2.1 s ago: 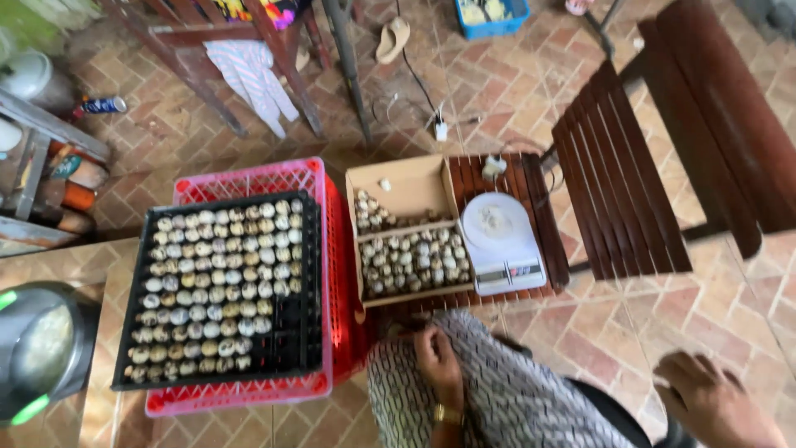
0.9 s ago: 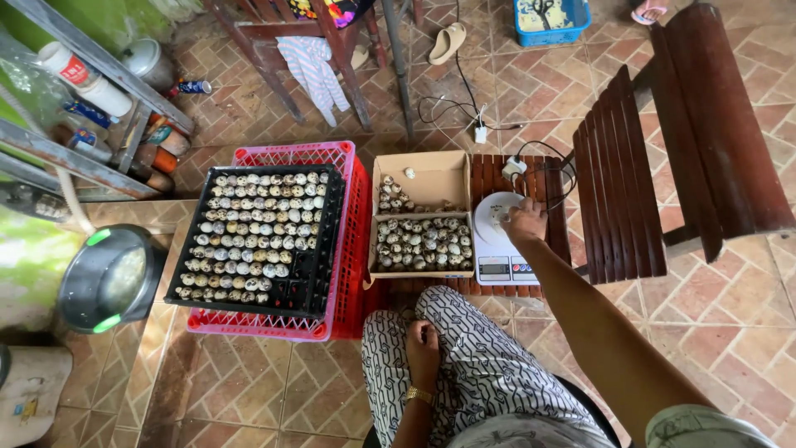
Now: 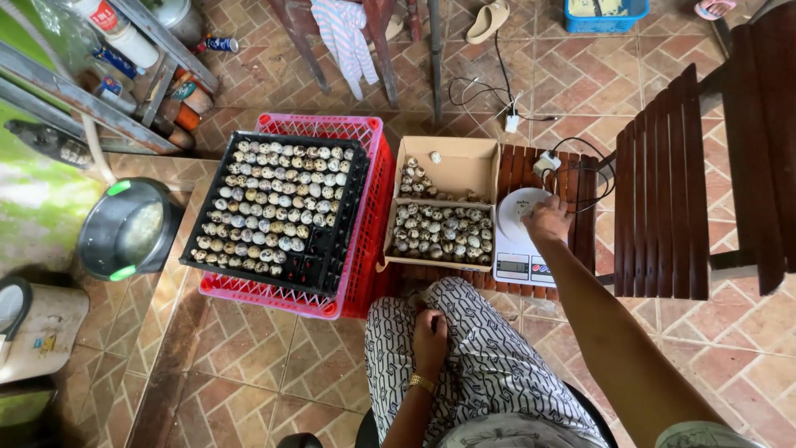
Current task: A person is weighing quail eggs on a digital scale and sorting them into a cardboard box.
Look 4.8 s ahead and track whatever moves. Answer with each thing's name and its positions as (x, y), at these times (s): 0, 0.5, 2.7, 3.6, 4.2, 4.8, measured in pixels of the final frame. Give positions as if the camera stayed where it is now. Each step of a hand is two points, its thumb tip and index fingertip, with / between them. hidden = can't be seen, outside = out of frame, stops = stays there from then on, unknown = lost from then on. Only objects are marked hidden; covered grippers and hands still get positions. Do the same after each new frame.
speckled quail egg: (526, 219) (485, 208) hidden hidden hidden hidden
left hand: (442, 316)/(442, 312) (443, 317)/(444, 313) (270, 322)/(261, 316) (292, 221)/(287, 218) (312, 237)/(299, 222) (307, 235)/(301, 222)
right hand: (523, 215)/(540, 209) (474, 212)/(479, 211) (555, 210)/(551, 215) (433, 327)/(424, 315) (434, 326)/(426, 322) (432, 328)/(426, 325)

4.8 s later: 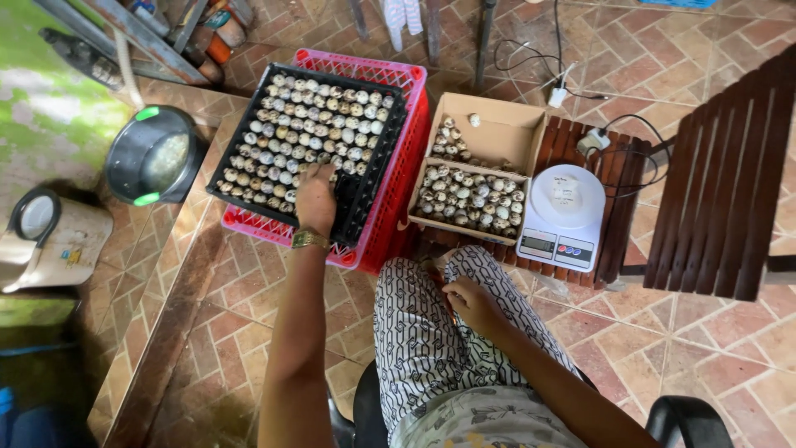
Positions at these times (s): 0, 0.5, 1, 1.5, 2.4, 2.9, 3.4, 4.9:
cream quail egg with dark spots: hidden (329, 179) (329, 180) (329, 178) (327, 180) (374, 175) hidden (563, 192)
left hand: (335, 183)/(331, 168) (331, 186)/(330, 170) (331, 186)/(328, 171) (331, 185)/(327, 171) (333, 185)/(326, 172) (382, 176)/(381, 173) (516, 250)/(518, 246) (505, 266)/(512, 255)
right hand: (450, 293)/(443, 289) (448, 293)/(443, 289) (448, 293)/(442, 289) (449, 293)/(442, 290) (448, 295)/(442, 290) (464, 269)/(455, 268) (522, 239)/(512, 242) (560, 193)/(569, 194)

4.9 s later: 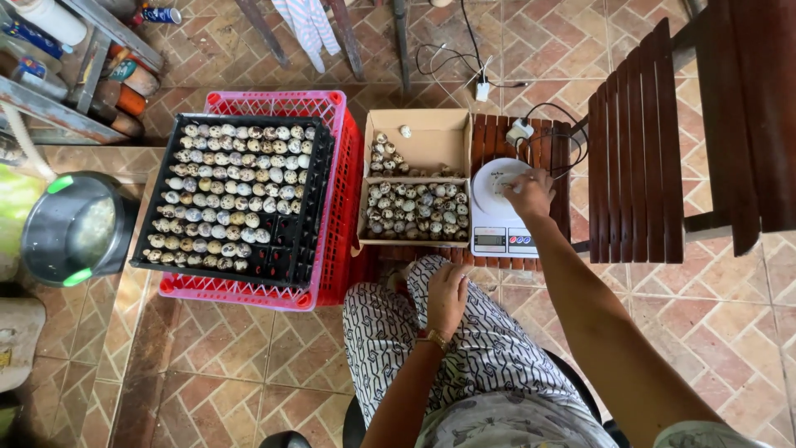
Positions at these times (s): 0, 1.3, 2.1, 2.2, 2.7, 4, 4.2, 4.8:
left hand: (466, 274)/(470, 263) (467, 274)/(472, 263) (423, 274)/(422, 276) (424, 272)/(423, 279) (426, 272)/(426, 282) (424, 273)/(427, 281) (423, 273)/(427, 282) (459, 277)/(465, 280)
right hand: (504, 188)/(512, 187) (510, 186)/(518, 181) (418, 263)/(413, 256) (419, 264)/(414, 258) (417, 266)/(412, 260) (415, 272)/(409, 266) (415, 272)/(410, 266) (448, 226)/(448, 222)

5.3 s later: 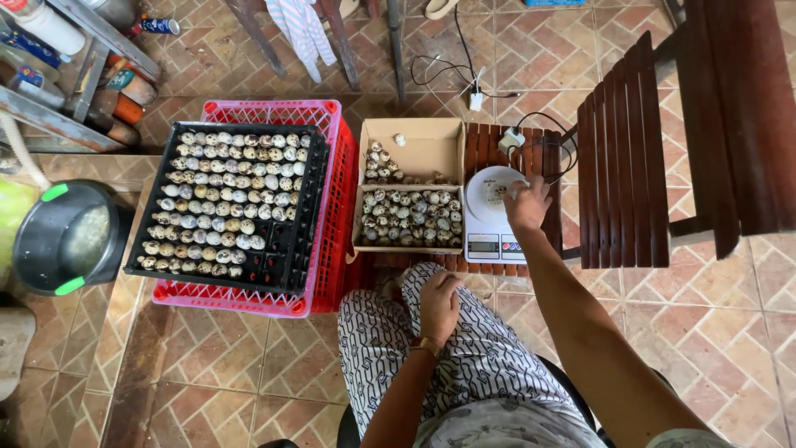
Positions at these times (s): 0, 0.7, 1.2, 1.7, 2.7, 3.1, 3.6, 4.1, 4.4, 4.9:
left hand: (454, 286)/(461, 287) (452, 288)/(461, 288) (452, 288)/(459, 287) (452, 288)/(459, 288) (454, 288)/(460, 286) (455, 289)/(462, 286) (451, 295)/(455, 299) (357, 311)/(371, 310) (275, 253)/(281, 244) (261, 246)/(264, 227)
right hand: (505, 196)/(513, 192) (501, 198)/(507, 190) (498, 199)/(509, 190) (497, 192)/(509, 189) (411, 210)/(417, 200) (411, 209)/(416, 198) (421, 241)/(418, 239) (410, 287)/(408, 286) stops

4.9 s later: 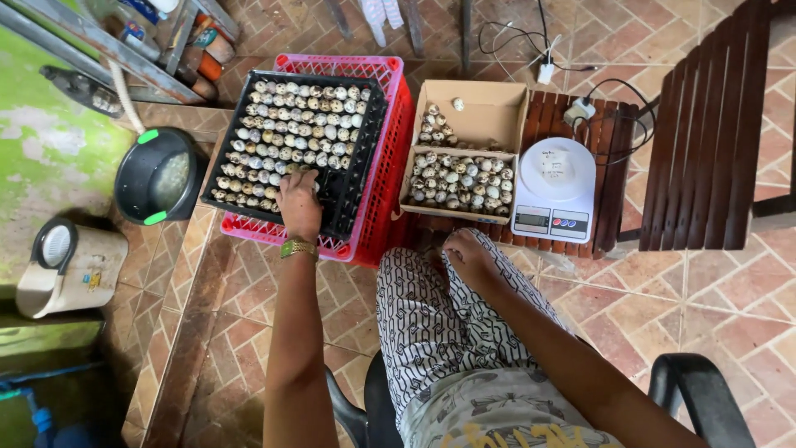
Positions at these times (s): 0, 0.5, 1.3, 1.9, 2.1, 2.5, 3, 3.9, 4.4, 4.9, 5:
pale speckled quail egg: (315, 187) (313, 189) (331, 176) (470, 240) (474, 239) (525, 198) (559, 166) stops
left hand: (313, 190)/(317, 173) (314, 195)/(318, 176) (332, 177)/(323, 164) (466, 239)/(464, 230) (469, 238)/(466, 232) (488, 243)/(483, 236) (509, 266)/(511, 249) (510, 265)/(515, 255) (504, 267)/(517, 271) stops
right hand: (447, 247)/(445, 246) (446, 247)/(445, 248) (453, 243)/(449, 243) (472, 247)/(475, 233) (470, 249)/(474, 236) (510, 197)/(517, 192) (558, 169)/(567, 168) (558, 165)/(566, 162) (421, 292)/(414, 280) (424, 298)/(420, 284) (424, 297)/(420, 284)

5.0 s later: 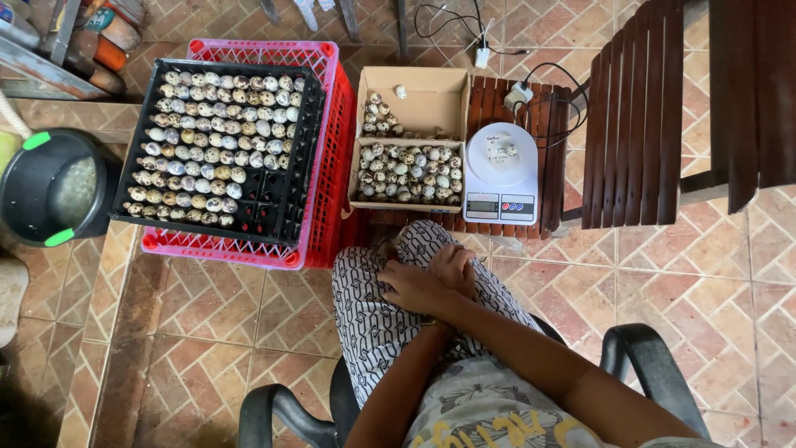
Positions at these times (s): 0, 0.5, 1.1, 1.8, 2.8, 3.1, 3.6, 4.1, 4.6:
pale speckled quail egg: (509, 151) (509, 151) (509, 151) (509, 151) (505, 147) (505, 148) (503, 151) (423, 164) (399, 164)
left hand: (459, 258)/(471, 263) (462, 255)/(471, 260) (437, 231)/(442, 222) stops
right hand: (383, 293)/(378, 280) (383, 283)/(376, 274) (522, 175)/(526, 171) (515, 160)/(521, 153) (508, 156)/(515, 149) (505, 156)/(516, 149) (502, 158)/(515, 150) (421, 178)/(426, 167) (404, 191)/(406, 178)

